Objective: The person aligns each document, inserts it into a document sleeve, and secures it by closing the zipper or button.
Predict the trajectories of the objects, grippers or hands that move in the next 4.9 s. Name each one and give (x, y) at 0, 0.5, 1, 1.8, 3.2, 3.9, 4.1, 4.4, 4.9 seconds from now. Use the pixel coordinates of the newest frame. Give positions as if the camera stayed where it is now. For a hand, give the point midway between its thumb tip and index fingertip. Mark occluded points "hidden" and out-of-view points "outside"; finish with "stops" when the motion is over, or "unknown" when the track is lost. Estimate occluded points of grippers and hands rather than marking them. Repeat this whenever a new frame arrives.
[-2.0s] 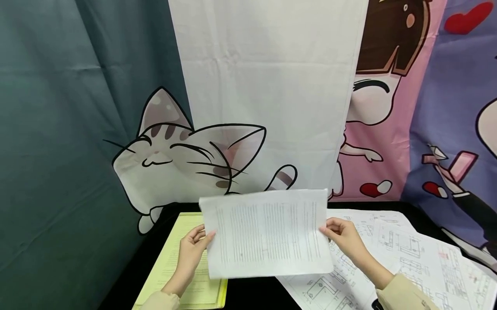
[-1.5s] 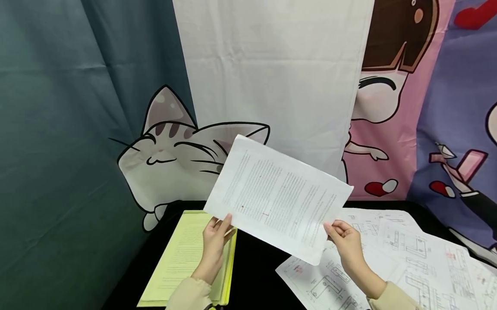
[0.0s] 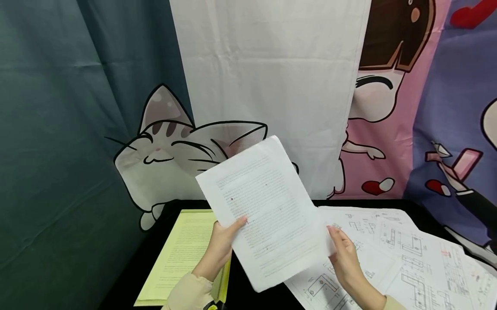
white printed text sheet: (265, 213) (269, 241) (275, 240) (292, 244) (283, 257) (289, 260) (292, 261) (291, 263) (288, 259)
yellow zippered document sleeve: (189, 256) (189, 256) (189, 256) (189, 256) (201, 257) (211, 263) (210, 261) (212, 262) (215, 264)
left hand: (246, 215) (250, 235) (255, 234) (235, 239) (231, 259) (240, 268) (239, 264) (243, 264) (247, 274)
right hand: (326, 230) (315, 222) (305, 230) (319, 236) (307, 251) (309, 255) (312, 256) (311, 258) (311, 253)

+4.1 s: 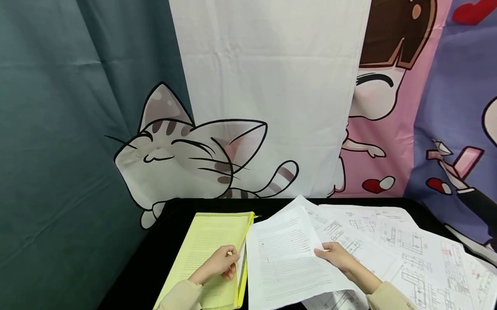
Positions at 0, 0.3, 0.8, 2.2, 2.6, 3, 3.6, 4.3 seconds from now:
white printed text sheet: (292, 259) (292, 261) (288, 257) (271, 264) (263, 263) (262, 261) (239, 263) hidden
yellow zippered document sleeve: (210, 258) (212, 260) (215, 262) (219, 263) (221, 262) (225, 262) (230, 264) (223, 262)
left hand: (239, 262) (244, 262) (247, 272) (253, 268) (255, 267) (259, 265) (263, 264) (253, 260)
right hand: (312, 254) (311, 256) (311, 252) (304, 259) (296, 256) (283, 255) (266, 255) (267, 249)

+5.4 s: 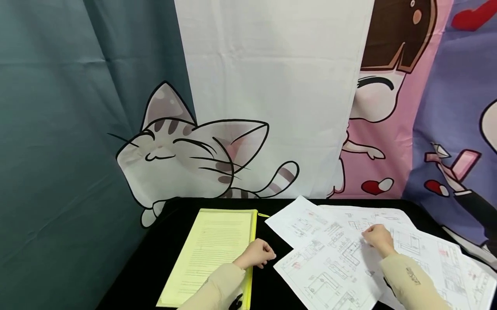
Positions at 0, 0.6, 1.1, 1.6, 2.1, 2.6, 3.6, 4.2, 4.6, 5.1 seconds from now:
technical drawing sheet with L-shaped parts: (332, 270) (335, 270) (315, 251) (300, 211) (286, 200) (281, 216) (273, 196) (267, 196) (263, 206) (262, 235)
left hand: (273, 260) (283, 268) (261, 234) (248, 209) (246, 202) (233, 208) (256, 205) (252, 208) (249, 218) (242, 239)

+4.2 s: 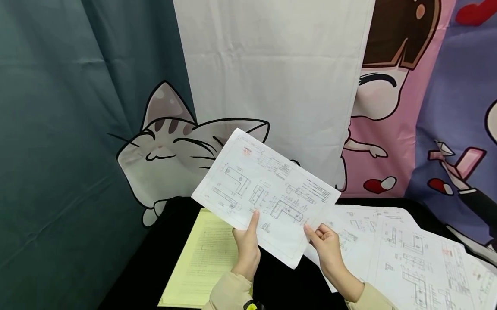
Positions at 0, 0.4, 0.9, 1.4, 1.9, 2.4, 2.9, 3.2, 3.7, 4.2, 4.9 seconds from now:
technical drawing sheet with L-shaped parts: (266, 196) (262, 206) (260, 235) (272, 243) (280, 233) (292, 207) (287, 206) (288, 204) (277, 209) (272, 218) (271, 223)
left hand: (252, 208) (249, 218) (242, 239) (253, 240) (247, 234) (247, 234) (255, 229) (253, 227) (243, 228) (236, 232) (233, 234)
right hand: (305, 225) (322, 226) (318, 229) (307, 233) (313, 226) (318, 220) (311, 227) (310, 227) (318, 228) (335, 219) (329, 212)

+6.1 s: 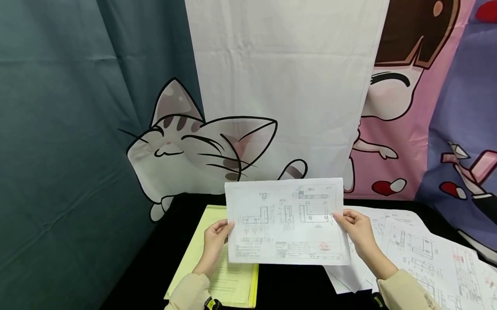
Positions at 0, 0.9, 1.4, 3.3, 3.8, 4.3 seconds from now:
technical drawing sheet with L-shaped parts: (287, 222) (274, 207) (264, 205) hidden hidden (305, 264)
left hand: (232, 224) (261, 220) (251, 218) (255, 265) (251, 260) (258, 265)
right hand: (335, 216) (317, 226) (309, 229) unknown

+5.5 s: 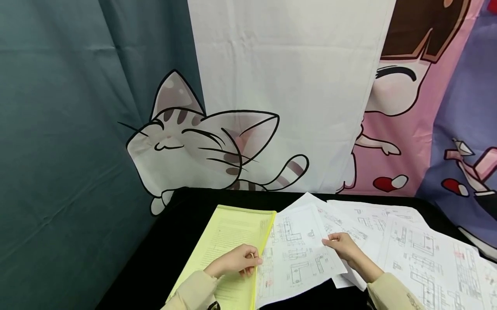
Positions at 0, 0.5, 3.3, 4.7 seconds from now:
yellow zippered document sleeve: (228, 257) (229, 256) (216, 243) (216, 243)
technical drawing sheet with L-shaped parts: (294, 253) (281, 259) (214, 244) hidden
technical drawing sheet with small diagrams: (335, 227) (335, 227) (325, 234) (296, 200)
left hand: (259, 267) (261, 260) (278, 222) (242, 184)
right hand: (323, 247) (309, 246) (352, 220) (334, 213)

